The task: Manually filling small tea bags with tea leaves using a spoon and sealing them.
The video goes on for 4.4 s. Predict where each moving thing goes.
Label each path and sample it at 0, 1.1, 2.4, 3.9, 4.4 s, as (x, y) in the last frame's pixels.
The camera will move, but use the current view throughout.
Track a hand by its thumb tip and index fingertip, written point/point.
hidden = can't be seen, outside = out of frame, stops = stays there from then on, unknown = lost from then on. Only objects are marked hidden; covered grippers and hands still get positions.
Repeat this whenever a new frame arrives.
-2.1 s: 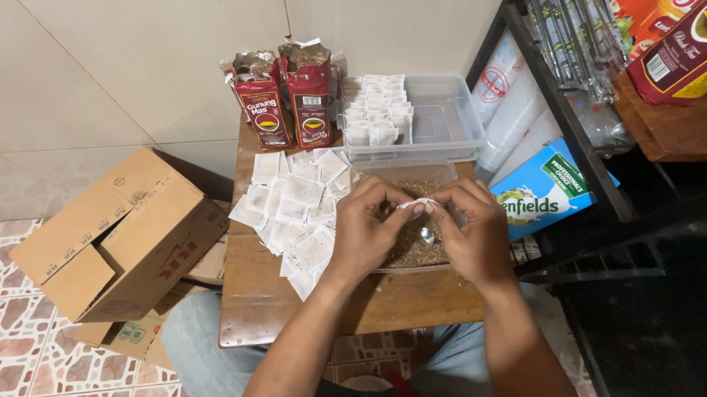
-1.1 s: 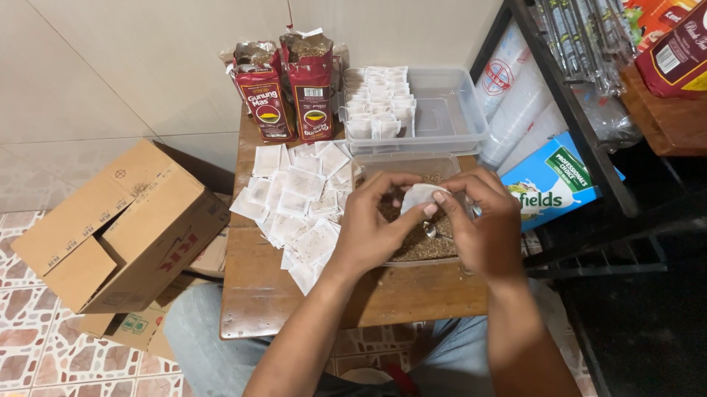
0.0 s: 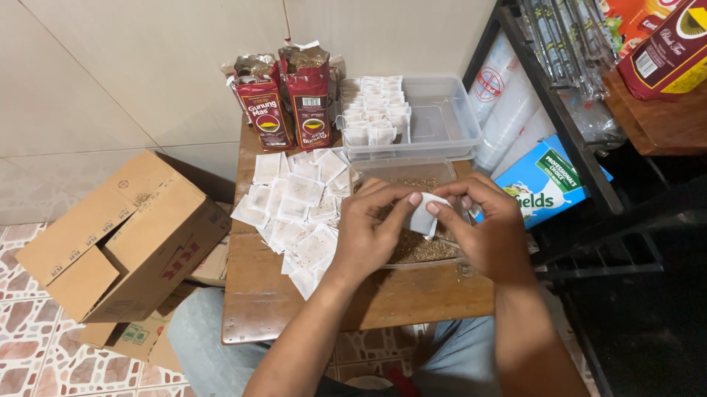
white paper tea bag: (424, 215) (417, 203) (404, 193) (414, 204) (418, 198)
left hand: (416, 196)/(426, 195) (425, 216)/(419, 205) (418, 202)/(431, 198) (415, 194)/(410, 194) (419, 199)/(417, 191)
right hand: (432, 206)/(435, 197) (434, 197)/(435, 196) (444, 189)/(447, 171) (428, 193)/(425, 194) (429, 196)/(430, 195)

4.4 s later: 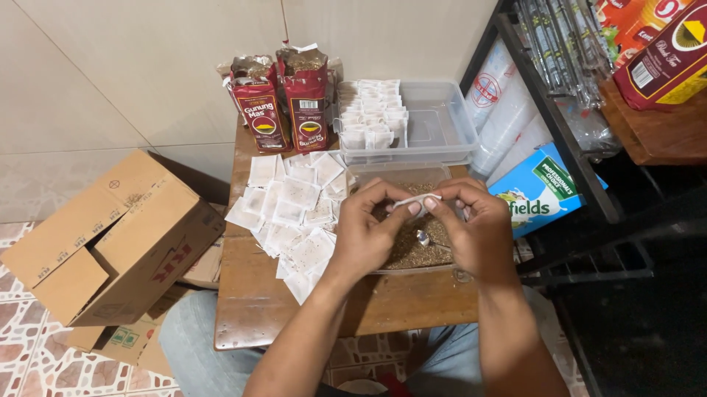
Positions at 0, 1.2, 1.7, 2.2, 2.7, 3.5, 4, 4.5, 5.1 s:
white paper tea bag: (416, 205) (417, 207) (413, 204) (413, 204) (419, 207) (417, 210) (432, 215) (412, 207) (406, 212)
left hand: (418, 207)/(415, 199) (421, 200)/(419, 197) (419, 216)/(412, 203) (432, 215)/(423, 207) (433, 221)/(419, 217) (425, 212)/(414, 200) (425, 198)/(425, 198) (424, 217)/(413, 201) (406, 210)/(401, 197)
right hand: (427, 204)/(428, 203) (426, 202)/(430, 200) (424, 198)/(425, 202) (426, 197)/(430, 202) (432, 199)/(437, 206) (432, 205)/(436, 208) (442, 204)/(441, 208) (424, 203)/(429, 207) (416, 205)/(423, 209)

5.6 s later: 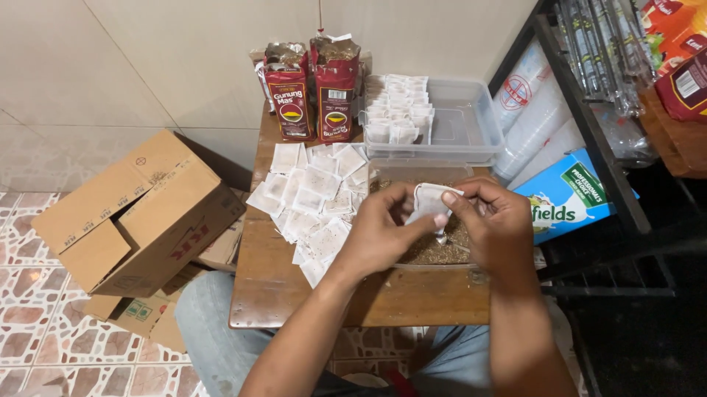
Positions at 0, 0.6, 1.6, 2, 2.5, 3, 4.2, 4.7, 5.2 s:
white paper tea bag: (431, 204) (436, 199) (441, 118) (425, 133) stops
white paper tea bag: hidden hidden hidden hidden hidden hidden (321, 181) (397, 203) (426, 217)
left hand: (442, 224)/(430, 211) (443, 215)/(436, 203) (419, 232)/(416, 225) (417, 242)/(417, 231) (414, 232)/(413, 222) (297, 223)/(287, 202) (309, 207)/(291, 176) (405, 213)/(402, 199) (428, 222)/(427, 216)
right hand: (444, 199)/(449, 205) (451, 191)/(453, 200) (456, 113)/(453, 101) (435, 135)/(431, 127) (446, 109)/(441, 107) (321, 191)/(314, 185) (334, 182)/(324, 158) (410, 214)/(414, 182) (441, 230)/(439, 218)

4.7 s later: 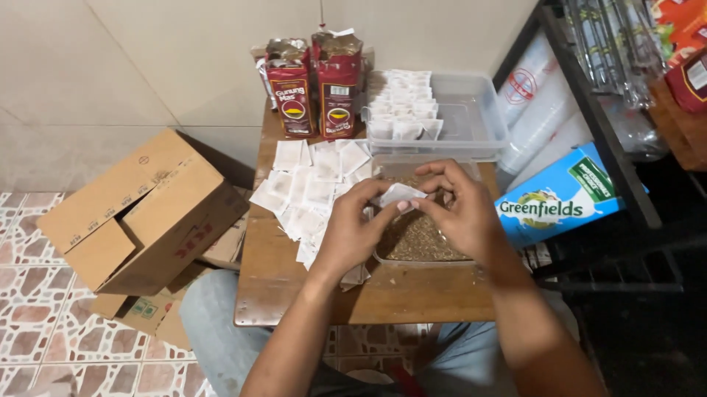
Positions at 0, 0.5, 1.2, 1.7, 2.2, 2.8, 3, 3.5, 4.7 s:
white paper tea bag: (399, 196) (429, 210) (439, 220) (433, 210) (433, 221) (420, 214) (410, 209) (389, 214) (384, 205)
metal spoon: (473, 237) (473, 237) (473, 237) (473, 237) (473, 237) (473, 237) (473, 237) (476, 230) (505, 234)
left hand: (407, 207)/(404, 193) (431, 214)/(430, 208) (447, 218)/(440, 204) (433, 219)/(435, 197) (442, 228)/(441, 208) (439, 209)/(433, 204) (439, 205)/(422, 207) (416, 202)/(394, 211) (398, 192)/(385, 201)
right hand: (412, 207)/(415, 174) (445, 222)/(443, 210) (424, 245)/(429, 241) (433, 220)/(428, 229) (453, 221)/(445, 235) (482, 229)/(469, 215) (490, 232)/(504, 214) (494, 228)/(480, 227) (517, 240)/(519, 238)

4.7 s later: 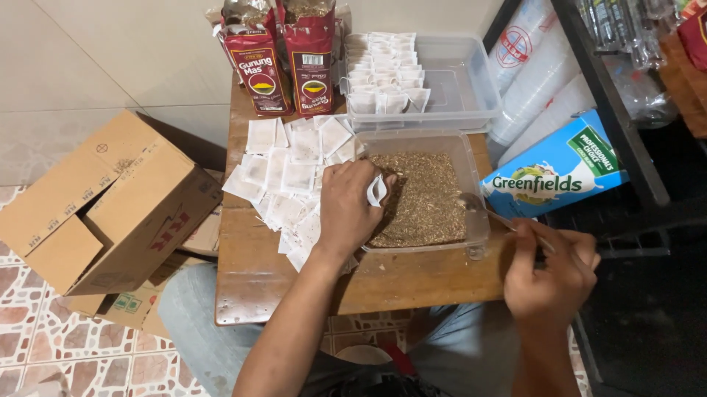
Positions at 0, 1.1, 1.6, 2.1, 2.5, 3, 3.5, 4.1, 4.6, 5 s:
white paper tea bag: (377, 191) (378, 191) (378, 193) (379, 192) (377, 192) (382, 191) (391, 194) (393, 194) (411, 195) (420, 201)
metal spoon: (510, 224) (448, 235) (416, 240) (468, 219) (448, 220) (470, 217) (480, 216) (489, 214) (495, 192) (481, 182)
left hand: (392, 176)/(377, 186) (358, 194)/(375, 186) (365, 185)/(377, 186) (396, 182)/(380, 183) (389, 184)/(375, 185) (384, 185)/(381, 184) (383, 194)/(389, 186) (376, 196)/(390, 186) (402, 201)/(406, 185) (403, 215)/(412, 193)
right hand: (521, 228)/(523, 226) (473, 246)/(469, 239) (432, 247)/(421, 242) (493, 211)/(482, 214) (475, 224)/(465, 223) (484, 211)/(471, 216) (515, 208)/(493, 214) (525, 205)/(499, 211) (533, 171)/(509, 185) (501, 155)/(481, 173)

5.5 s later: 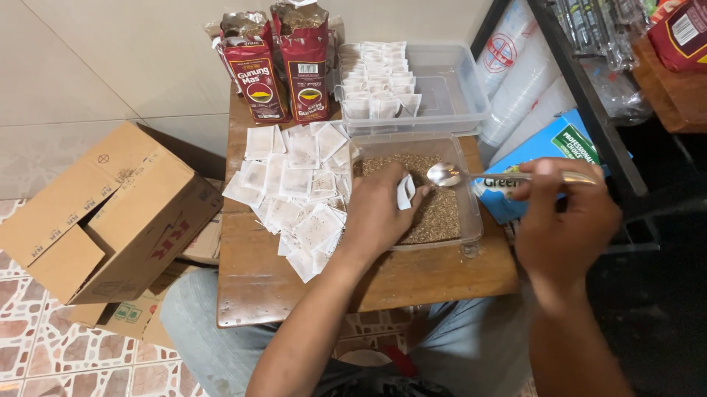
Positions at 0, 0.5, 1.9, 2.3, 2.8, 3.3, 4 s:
white paper tea bag: (405, 193) (396, 190) (390, 191) (405, 198) (401, 198) (389, 191) (392, 194)
metal spoon: (503, 176) (479, 219) (485, 202) (476, 181) (455, 174) (489, 199) (478, 217)
left hand: (422, 197)/(408, 186) (398, 194)/(393, 182) (377, 197)/(387, 181) (396, 206)/(401, 183) (414, 194)/(402, 188) (404, 190)/(391, 183) (404, 195)/(391, 189)
right hand: (546, 158)/(516, 182) (502, 214)/(483, 222) (518, 192)/(498, 196) (506, 162)/(489, 193) (479, 154)/(464, 162) (513, 198)/(499, 200) (514, 209)/(495, 216)

